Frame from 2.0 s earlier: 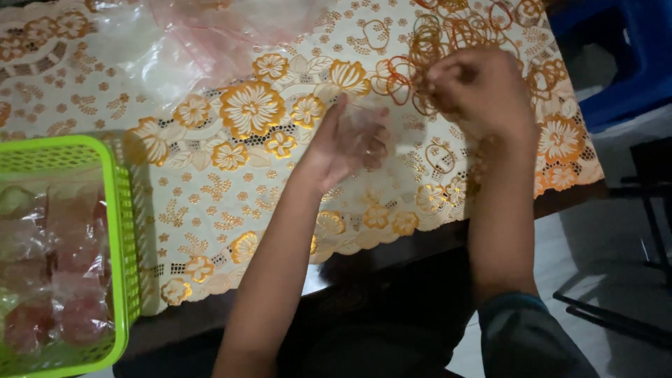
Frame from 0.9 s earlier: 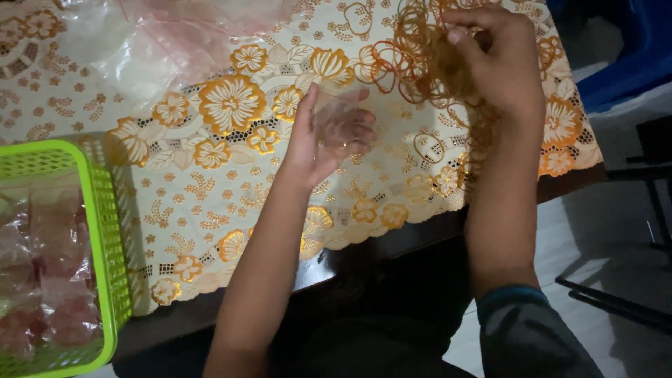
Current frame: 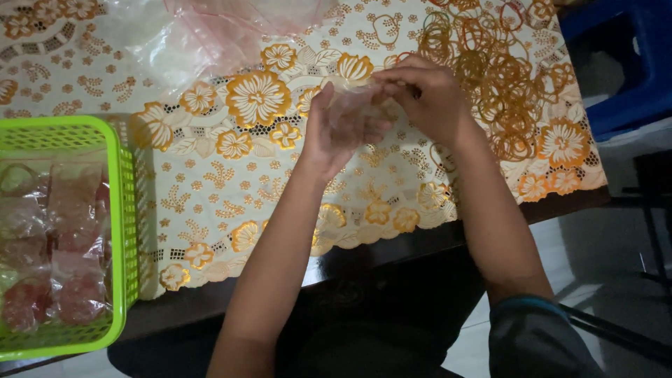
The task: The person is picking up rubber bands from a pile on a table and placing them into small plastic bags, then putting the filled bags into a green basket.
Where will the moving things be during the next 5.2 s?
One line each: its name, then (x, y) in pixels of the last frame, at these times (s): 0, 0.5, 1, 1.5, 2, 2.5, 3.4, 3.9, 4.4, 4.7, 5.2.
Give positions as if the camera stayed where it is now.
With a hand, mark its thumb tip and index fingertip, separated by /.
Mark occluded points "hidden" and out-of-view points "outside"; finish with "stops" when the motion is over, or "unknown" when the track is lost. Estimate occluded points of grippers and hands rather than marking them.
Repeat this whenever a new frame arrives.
small clear zip bag: (351, 110) (347, 110) (344, 107) (339, 110) (342, 112) (341, 112) (337, 113) (337, 112) (335, 111) (335, 114) (348, 118)
tan rubber band: (378, 86) (387, 82) (387, 77) (376, 113) (374, 122) (373, 114) (372, 104) (369, 107) (377, 106) (372, 118) (375, 131)
left hand: (329, 86)/(381, 90) (325, 83)/(377, 90) (321, 82)/(373, 90) (310, 82)/(364, 84) (312, 82)/(366, 86) (315, 82)/(367, 88) (312, 79)/(363, 88) (315, 82)/(369, 90) (310, 81)/(363, 89) (307, 79)/(362, 86) (327, 88)/(380, 103)
right hand: (389, 87)/(376, 76) (403, 72)/(389, 64) (403, 70)/(392, 65) (384, 105)/(374, 118) (378, 136)/(378, 119) (377, 127)/(379, 114) (373, 105)/(347, 100) (365, 115)/(362, 96) (386, 94)/(372, 92) (376, 110)/(371, 120) (388, 138)/(386, 139)

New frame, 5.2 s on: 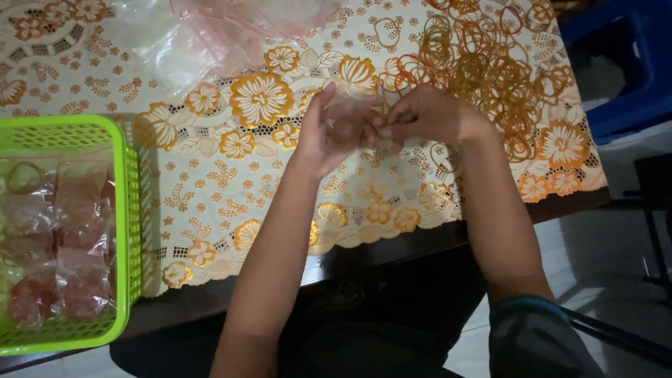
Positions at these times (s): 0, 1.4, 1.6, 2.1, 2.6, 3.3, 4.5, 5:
small clear zip bag: (350, 117) (374, 135) (372, 133) (369, 126) (335, 108) (350, 110) stops
left hand: (328, 87)/(381, 102) (385, 117)/(386, 139) (384, 106)/(389, 132) (374, 108)/(387, 116) (309, 74)/(355, 68) (332, 78)/(371, 81) stops
right hand: (389, 137)/(387, 138) (376, 157)/(372, 155) (380, 136)/(378, 137) (397, 103)/(387, 102) (379, 113)/(377, 109) (452, 71)/(446, 74) (443, 104)/(449, 96) (446, 88)/(438, 81)

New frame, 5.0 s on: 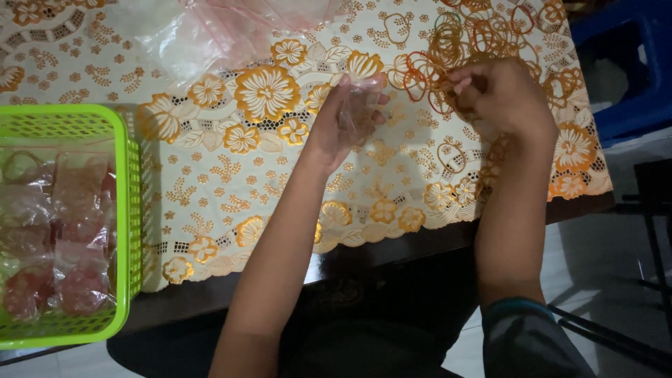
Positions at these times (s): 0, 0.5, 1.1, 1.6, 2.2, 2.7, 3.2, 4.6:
yellowish rubber band: hidden hidden hidden hidden (411, 88) (400, 79) (384, 84) (380, 87)
right hand: (457, 89)/(449, 82) (423, 82)/(413, 83) (433, 70)/(430, 64) (424, 76)/(418, 77) (417, 87)/(415, 85) (418, 79)/(413, 79) (391, 80)/(385, 81) (384, 88)/(381, 81)

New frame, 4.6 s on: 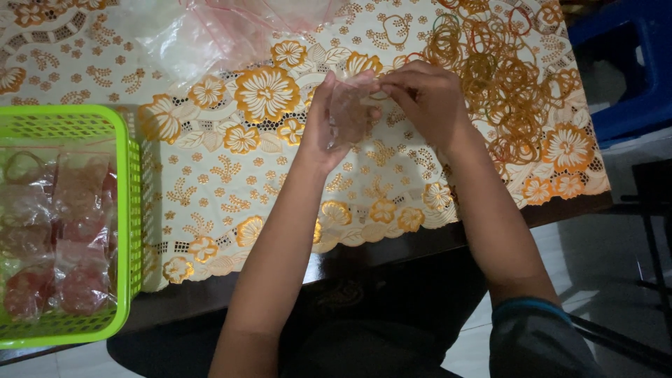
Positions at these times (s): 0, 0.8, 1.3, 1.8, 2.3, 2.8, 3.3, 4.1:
small clear zip bag: (350, 109) (351, 109) (349, 108) (350, 109) (354, 111) (354, 113) (348, 111) (362, 118)
yellowish rubber band: (379, 88) (386, 84) (383, 91) (378, 91) (381, 93) (386, 100) (385, 103) (394, 117)
left hand: (330, 74)/(373, 73) (335, 75)/(375, 79) (331, 74)/(374, 75) (329, 74)/(374, 71) (335, 77)/(381, 79) (345, 80)/(382, 89) (332, 76)/(379, 80) (343, 82)/(392, 89)
right hand: (383, 88)/(380, 82) (397, 76)/(393, 76) (392, 78)/(389, 81) (386, 87)/(379, 86) (385, 96)/(375, 89) (387, 99)/(377, 101) (399, 98)/(387, 80) (405, 124)/(401, 123)

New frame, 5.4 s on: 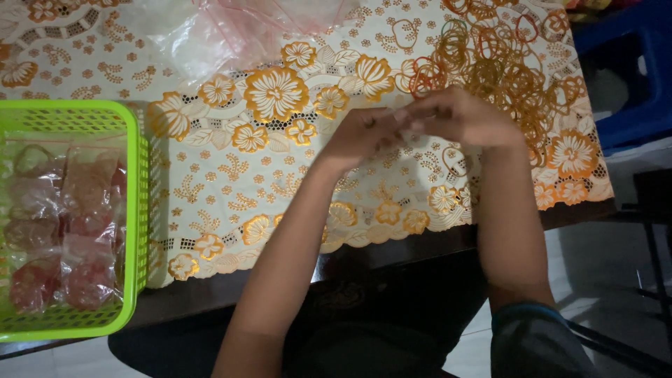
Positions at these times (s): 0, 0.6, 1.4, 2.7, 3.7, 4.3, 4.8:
small clear zip bag: (393, 131) (391, 133) (400, 98) (377, 114) (354, 99) (365, 103) (374, 113)
brown rubber band: hidden hidden hidden hidden (435, 70) (402, 83) (404, 92)
left hand: (399, 114)/(412, 129) (400, 110)/(409, 130) (402, 112)/(409, 105) (357, 78)/(405, 98) (317, 71)/(379, 73) (323, 76)/(380, 81) (336, 79)/(395, 86)
right hand: (412, 129)/(396, 124) (405, 136)/(391, 128) (424, 74)/(427, 74) (451, 73)/(447, 63) (443, 65)/(445, 52) (410, 78)/(406, 76) (406, 83)/(399, 84)

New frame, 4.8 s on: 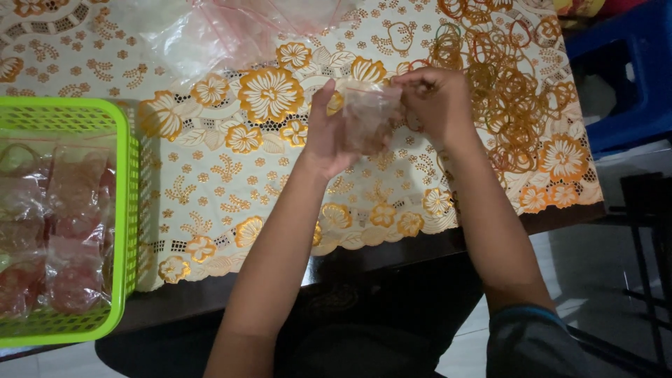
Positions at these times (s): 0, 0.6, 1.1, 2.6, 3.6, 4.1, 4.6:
small clear zip bag: (370, 118) (354, 108) (366, 117) (386, 140) (371, 123) (370, 123) (349, 103)
brown rubber band: (399, 97) (389, 114) (401, 102) hidden hidden hidden hidden
amber rubber band: hidden hidden hidden hidden hidden (450, 84) (416, 86)
left hand: (331, 83)/(391, 91) (311, 78)/(379, 79) (339, 80)/(393, 96) (390, 118)/(399, 137) (361, 85)/(398, 105) (360, 84)/(397, 102) (327, 74)/(377, 72)
right hand: (401, 87)/(394, 88) (398, 113)/(388, 116) (419, 106)/(413, 112) (391, 147)/(380, 142) (437, 89)/(443, 76) (450, 77)/(449, 73) (426, 86)/(423, 81)

